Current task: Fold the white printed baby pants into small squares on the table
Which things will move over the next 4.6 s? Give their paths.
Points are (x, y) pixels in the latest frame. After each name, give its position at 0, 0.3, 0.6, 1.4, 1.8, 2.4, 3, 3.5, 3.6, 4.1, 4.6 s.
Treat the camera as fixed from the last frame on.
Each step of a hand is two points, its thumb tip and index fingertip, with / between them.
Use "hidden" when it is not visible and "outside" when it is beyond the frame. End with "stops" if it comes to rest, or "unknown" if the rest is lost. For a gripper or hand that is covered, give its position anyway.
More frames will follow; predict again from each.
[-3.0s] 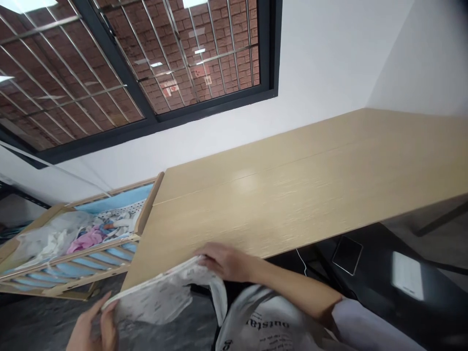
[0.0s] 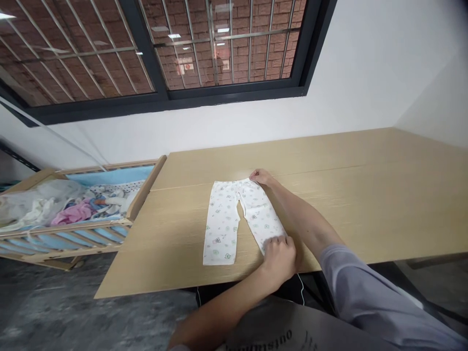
white printed baby pants: (236, 214) (235, 216) (226, 219) (222, 225) (222, 224) (222, 221) (223, 225) (222, 222) (223, 223) (234, 232) (232, 208)
left hand: (295, 254)/(291, 247) (276, 237)/(280, 244) (233, 246)/(237, 258) (204, 260)/(208, 269) (223, 279)/(223, 263) (233, 279)/(230, 261) (234, 282)/(232, 263) (213, 273)/(216, 259) (216, 280)/(220, 263) (223, 277)/(232, 270) (218, 189)/(220, 188)
right hand: (251, 179)/(253, 178) (248, 175)/(250, 174) (229, 172)/(231, 171) (213, 182)/(214, 183) (208, 221)/(204, 214) (216, 249)/(204, 237) (219, 193)/(213, 185) (232, 262)/(223, 258) (241, 283)/(229, 263) (257, 274)/(247, 267) (235, 189)/(236, 188)

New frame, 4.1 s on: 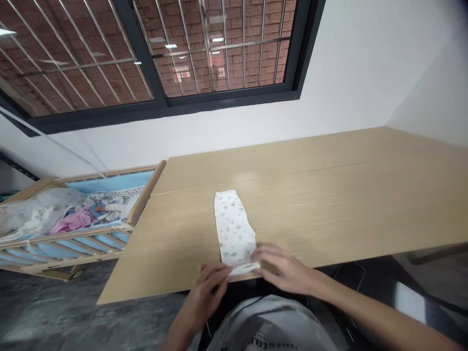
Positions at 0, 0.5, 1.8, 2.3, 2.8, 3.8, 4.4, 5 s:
white printed baby pants: (235, 232) (232, 209) (232, 210) (230, 209) (230, 209) (234, 208) (233, 206) (232, 204)
left hand: (225, 276)/(234, 269) (218, 191)/(219, 189) (237, 241)/(230, 228) (234, 240)/(230, 228) (220, 232)/(225, 232) (219, 202)/(220, 202) (218, 200)/(218, 196) (239, 211)/(231, 197)
right hand: (258, 271)/(249, 265) (235, 190)/(235, 190) (219, 207)/(211, 196) (222, 193)/(217, 181) (249, 225)/(245, 220) (244, 196)/(241, 197) (241, 194)/(241, 188) (235, 214)/(227, 200)

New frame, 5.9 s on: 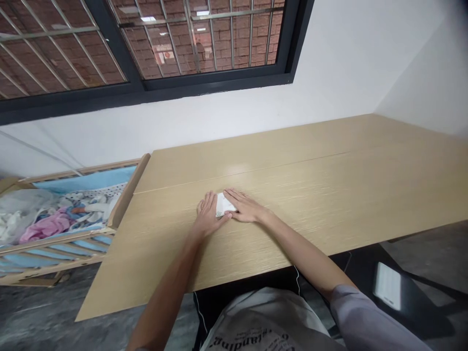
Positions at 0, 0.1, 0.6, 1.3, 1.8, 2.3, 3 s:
white printed baby pants: (224, 205) (224, 205) (225, 198) (233, 213) stops
left hand: (230, 215)/(218, 195) (228, 219)/(221, 200) (214, 204)/(217, 199) (227, 222)/(222, 220) (233, 226)/(223, 216) (255, 244)/(243, 230) (252, 243)/(239, 225)
right hand: (226, 214)/(224, 193) (227, 217)/(225, 192) (236, 204)/(226, 196) (228, 202)/(226, 194) (227, 199)/(223, 186) (233, 232)/(219, 223) (232, 210)/(221, 200)

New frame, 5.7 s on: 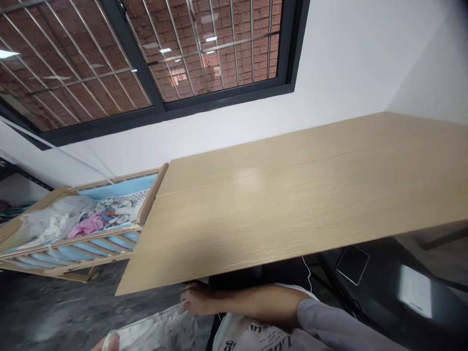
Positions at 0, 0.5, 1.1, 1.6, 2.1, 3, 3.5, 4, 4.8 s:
white printed baby pants: (155, 331) (136, 335) (203, 258) (245, 221) (246, 215) (245, 208) (244, 208) (245, 207) (231, 213)
right hand: (182, 314)/(185, 311) (181, 323)/(179, 316) (234, 222)/(230, 219) (259, 177)/(260, 179) (253, 175)/(254, 174) (256, 171)/(257, 172) (254, 173)/(257, 173) (253, 171)/(255, 169) (221, 177)/(222, 176)

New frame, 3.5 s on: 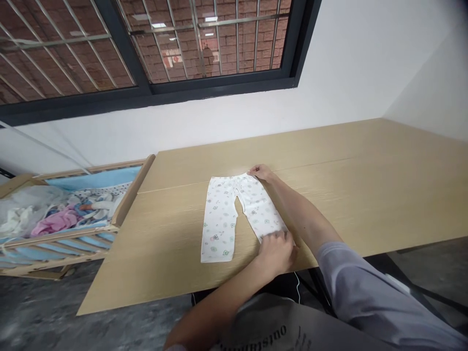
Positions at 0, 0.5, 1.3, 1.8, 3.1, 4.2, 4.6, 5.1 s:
white printed baby pants: (235, 213) (237, 212) (221, 219) (222, 222) (220, 218) (220, 219) (220, 218) (230, 238)
left hand: (296, 250)/(289, 240) (289, 245)/(290, 244) (213, 251)/(215, 264) (208, 255)/(209, 268) (236, 279)/(233, 264) (225, 276)/(226, 254) (214, 276)/(220, 262) (214, 300)/(228, 291)
right hand: (248, 174)/(251, 174) (248, 172)/(250, 170) (213, 177)/(214, 175) (213, 183)/(212, 183) (216, 266)/(201, 254) (214, 203)/(207, 194) (235, 274)/(227, 264) (256, 285)/(241, 283)

